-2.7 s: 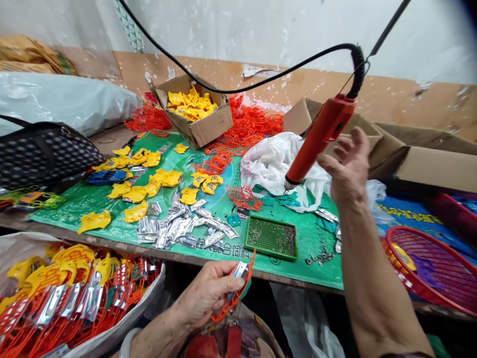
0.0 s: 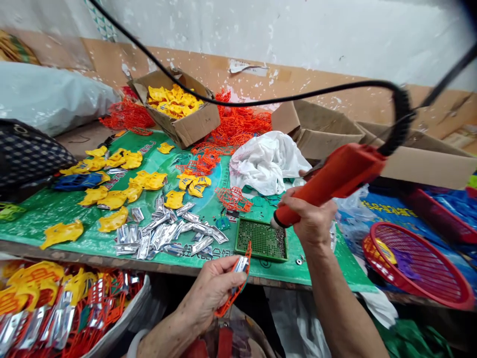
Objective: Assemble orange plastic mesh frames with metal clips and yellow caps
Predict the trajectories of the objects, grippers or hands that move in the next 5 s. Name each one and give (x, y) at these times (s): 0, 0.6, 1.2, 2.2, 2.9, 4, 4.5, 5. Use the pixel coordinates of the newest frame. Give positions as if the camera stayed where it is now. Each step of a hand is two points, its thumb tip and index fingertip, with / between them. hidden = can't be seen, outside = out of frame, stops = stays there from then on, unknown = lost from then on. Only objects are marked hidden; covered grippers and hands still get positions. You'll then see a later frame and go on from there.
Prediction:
red electric screwdriver: (328, 184) (358, 209) (347, 207) (353, 229) (312, 186) (302, 192) (342, 181) (349, 238)
right hand: (285, 198)/(293, 195) (282, 239)/(298, 191) (278, 239)/(290, 196) (264, 250)/(275, 220) (278, 198)/(283, 197) (270, 202)/(277, 200) (288, 201)/(295, 197) (288, 270)/(296, 209)

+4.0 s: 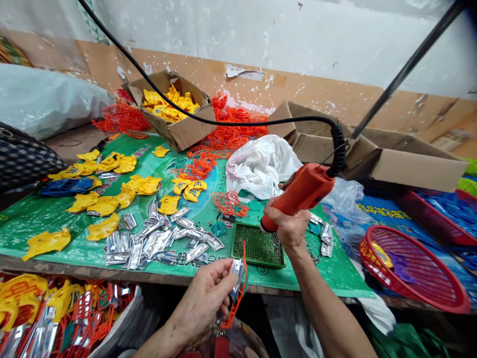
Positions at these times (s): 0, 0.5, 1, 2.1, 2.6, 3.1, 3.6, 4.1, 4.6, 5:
orange mesh frame with silver clips and teal center: (237, 286) (236, 290) (235, 298) (235, 303) (233, 303) (225, 285) (222, 291) (211, 302) (207, 298) (198, 299)
red electric screwdriver: (298, 197) (338, 187) (347, 250) (346, 280) (367, 292) (357, 227) (320, 217) (313, 201) (310, 151) (299, 127)
left hand: (243, 270)/(245, 276) (240, 275)/(239, 273) (243, 276)/(240, 278) (243, 278)/(238, 283) (243, 273)/(238, 280) (218, 273)/(216, 279) (212, 286)/(218, 258) (210, 280)/(217, 268) (207, 278)/(215, 261) (198, 279)/(206, 259)
right hand: (266, 206)/(273, 204) (284, 206)/(291, 202) (283, 285)/(291, 218) (261, 301)/(261, 265) (252, 296)/(255, 274) (277, 251)/(287, 221) (270, 232)/(280, 219) (271, 216)/(278, 213) (263, 203)/(296, 179) (222, 226)/(218, 222)

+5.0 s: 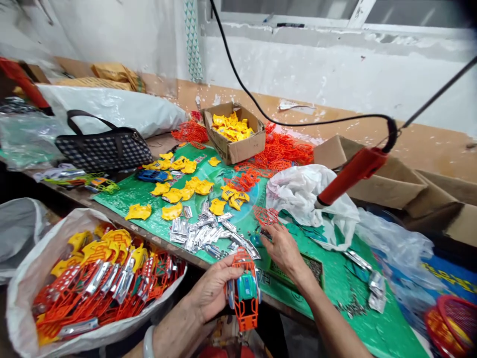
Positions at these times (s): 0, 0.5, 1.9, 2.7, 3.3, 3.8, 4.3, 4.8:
orange mesh frame with silver clips and teal center: (246, 289) (239, 286) (232, 277) (245, 257) (247, 258) (251, 286) (255, 319) (257, 317)
yellow cap with blue markings: (236, 202) (236, 202) (238, 220) (284, 273) (284, 276) (268, 274) (262, 277) (266, 279)
left hand: (248, 272)/(253, 259) (239, 270)/(243, 255) (232, 267)/(234, 242) (259, 288)/(285, 266) (263, 292)/(286, 268) (265, 295)/(284, 278) (258, 270)/(262, 273) (269, 279)/(267, 277)
right hand: (263, 235)/(259, 231) (235, 211)/(238, 207) (240, 225)/(235, 215) (282, 304)/(288, 251) (276, 305)/(286, 256) (267, 290)/(274, 253) (261, 271)/(255, 262) (265, 276)/(259, 264)

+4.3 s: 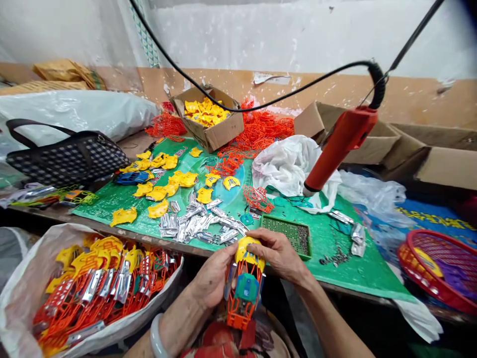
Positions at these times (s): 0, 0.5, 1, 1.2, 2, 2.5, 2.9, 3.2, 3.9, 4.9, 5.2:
orange mesh frame with silver clips and teal center: (245, 288) (246, 287) (245, 288) (245, 298) stops
red electric screwdriver: (339, 149) (339, 149) (339, 149) (339, 149) (318, 157) (319, 177) (316, 180) stops
yellow cap with blue markings: (250, 252) (254, 252) (253, 257) (253, 266) stops
left hand: (244, 246)/(249, 248) (254, 251)/(254, 251) (256, 263)/(257, 261) (255, 267)/(259, 270) stops
right hand: (247, 246)/(242, 239) (252, 250)/(247, 241) (268, 244)/(260, 233) (336, 205)/(349, 189) (295, 168)/(301, 151) (287, 187)/(293, 188) (286, 189)/(292, 191) stops

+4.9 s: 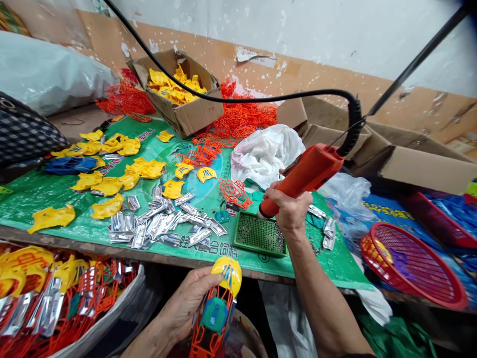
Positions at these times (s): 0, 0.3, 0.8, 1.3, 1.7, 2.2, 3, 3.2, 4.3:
orange mesh frame with silver clips and teal center: (214, 314) (214, 315) (215, 315) (214, 318) (216, 320) (215, 322) (215, 323) (216, 323) (224, 309)
red electric screwdriver: (301, 179) (299, 179) (297, 180) (317, 176) (323, 227) (300, 228) (279, 236) (274, 234) (304, 183)
right hand: (267, 190)/(274, 189) (266, 189)/(271, 189) (263, 191)/(269, 191) (276, 187)/(282, 186) (257, 245)/(269, 220) (241, 249)/(249, 238) (224, 258)/(233, 251) (223, 255)/(230, 248) (270, 190)/(274, 190)

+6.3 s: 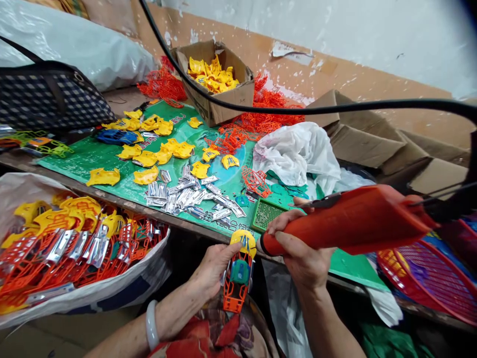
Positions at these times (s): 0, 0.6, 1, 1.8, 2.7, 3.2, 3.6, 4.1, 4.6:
red electric screwdriver: (343, 221) (348, 238) (334, 225) (332, 172) (326, 172) (362, 180) (316, 203) (312, 206) (303, 208)
left hand: (247, 243)/(243, 257) (246, 242)/(244, 257) (243, 243)/(241, 257) (242, 247)/(241, 254) stops
right hand: (276, 232)/(293, 209) (267, 235)/(283, 217) (271, 229)/(286, 213) (294, 176)/(299, 177) (290, 177)/(295, 177) (300, 193)/(316, 175) (258, 220)/(275, 193) (251, 223)/(261, 212) (242, 224)/(258, 203)

